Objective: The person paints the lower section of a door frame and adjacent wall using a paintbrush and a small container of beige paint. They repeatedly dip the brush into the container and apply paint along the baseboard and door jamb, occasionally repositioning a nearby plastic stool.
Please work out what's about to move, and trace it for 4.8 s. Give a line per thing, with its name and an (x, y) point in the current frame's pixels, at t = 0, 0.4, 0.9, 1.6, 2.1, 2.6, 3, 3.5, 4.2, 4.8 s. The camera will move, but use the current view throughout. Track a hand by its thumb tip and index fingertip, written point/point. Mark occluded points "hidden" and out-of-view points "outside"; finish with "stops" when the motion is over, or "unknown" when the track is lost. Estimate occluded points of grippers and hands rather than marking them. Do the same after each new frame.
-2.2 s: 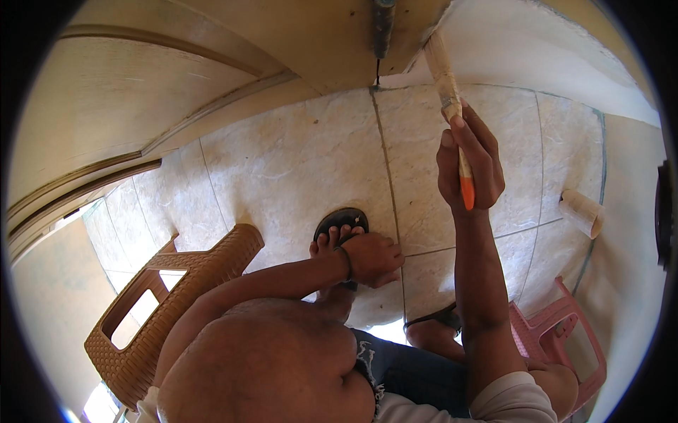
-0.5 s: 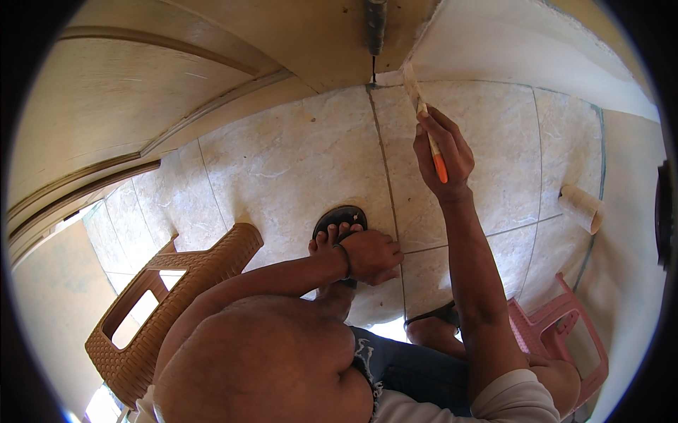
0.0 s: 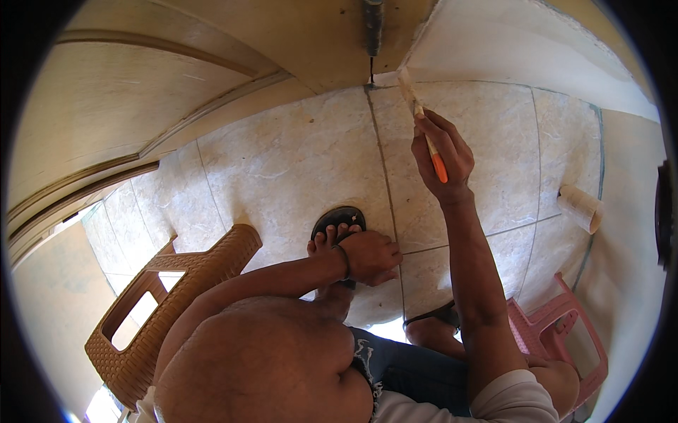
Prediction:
wooden paintbrush with orange tip: (420, 114) (422, 119) (424, 113) (496, 117) (542, 112) (548, 97) (552, 94) (574, 109) (544, 94) (524, 88)
right hand: (418, 129)/(420, 117) (422, 134)/(422, 122) (422, 125)/(424, 114) (503, 137)/(513, 118) (576, 163)/(572, 124) (582, 142)/(575, 111) (580, 134)/(577, 103) (581, 138)/(587, 118) (535, 121)/(564, 100) (492, 125)/(556, 102)

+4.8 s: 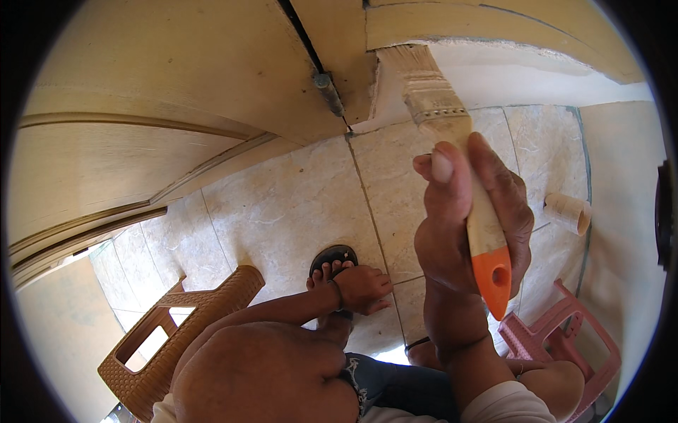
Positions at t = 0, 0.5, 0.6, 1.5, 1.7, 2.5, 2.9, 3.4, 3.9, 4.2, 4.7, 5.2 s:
wooden paintbrush with orange tip: (449, 130) (479, 124) (483, 124) (497, 118) (506, 116) (520, 123) (590, 152) (592, 182) (585, 180) (579, 175) (576, 176) (546, 165)
left hand: (385, 307)/(380, 292) (385, 306)/(380, 291) (385, 306)/(380, 291) (384, 307)/(379, 292) (386, 307)/(379, 292) (383, 305)/(377, 291) (365, 194)/(335, 156) (347, 97)/(354, 20) (346, 86)/(354, 28) (336, 78)/(343, 29) (377, 169)/(351, 102) (375, 289)/(376, 285)
right hand: (426, 168)/(479, 136) (445, 148)/(503, 129) (449, 149)/(510, 130) (493, 136)/(519, 133) (510, 128)/(529, 127) (540, 136)/(532, 133) (601, 185)/(602, 163) (604, 205)/(603, 191) (602, 194)/(593, 185) (593, 199)/(593, 178) (590, 199)/(591, 180) (564, 184)/(559, 167)

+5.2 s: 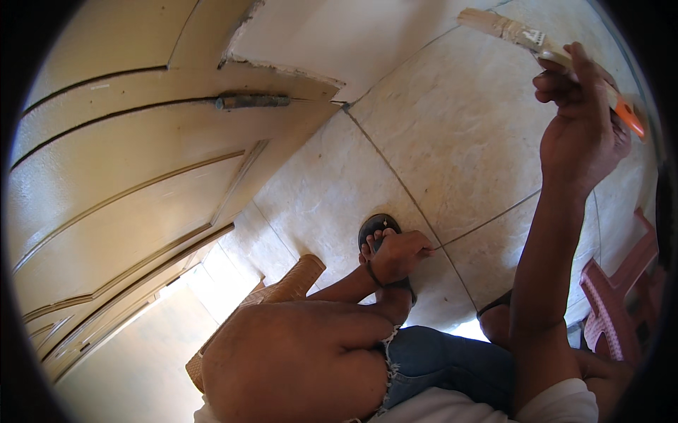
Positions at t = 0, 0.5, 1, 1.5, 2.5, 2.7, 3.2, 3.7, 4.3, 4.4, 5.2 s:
wooden paintbrush with orange tip: (546, 49) (454, 84) (410, 98) (415, 98) (400, 108) (377, 99) (361, 74) (345, 78) (365, 93) (358, 90) (370, 94)
left hand: (427, 253)/(427, 248) (427, 252)/(416, 250) (428, 243)/(423, 239) (427, 239)/(424, 237) (432, 237)/(426, 234) (434, 237)/(427, 233) stops
right hand: (581, 66)/(564, 45) (488, 75)/(470, 75) (434, 107)/(424, 94) (461, 97)/(437, 92) (408, 131)/(401, 109) (382, 118)/(377, 95) (367, 96)/(362, 66) (348, 99)/(342, 68) (362, 113)/(361, 79) (358, 111)/(355, 78) (372, 111)/(370, 87)

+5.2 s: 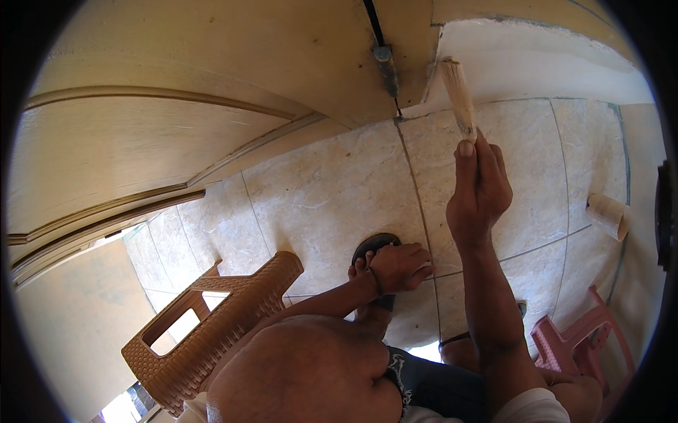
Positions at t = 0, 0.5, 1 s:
wooden paintbrush with orange tip: (468, 129) (482, 114) (466, 103)
right hand: (466, 145)/(469, 122) (470, 136)/(482, 123) (458, 122)/(468, 114)

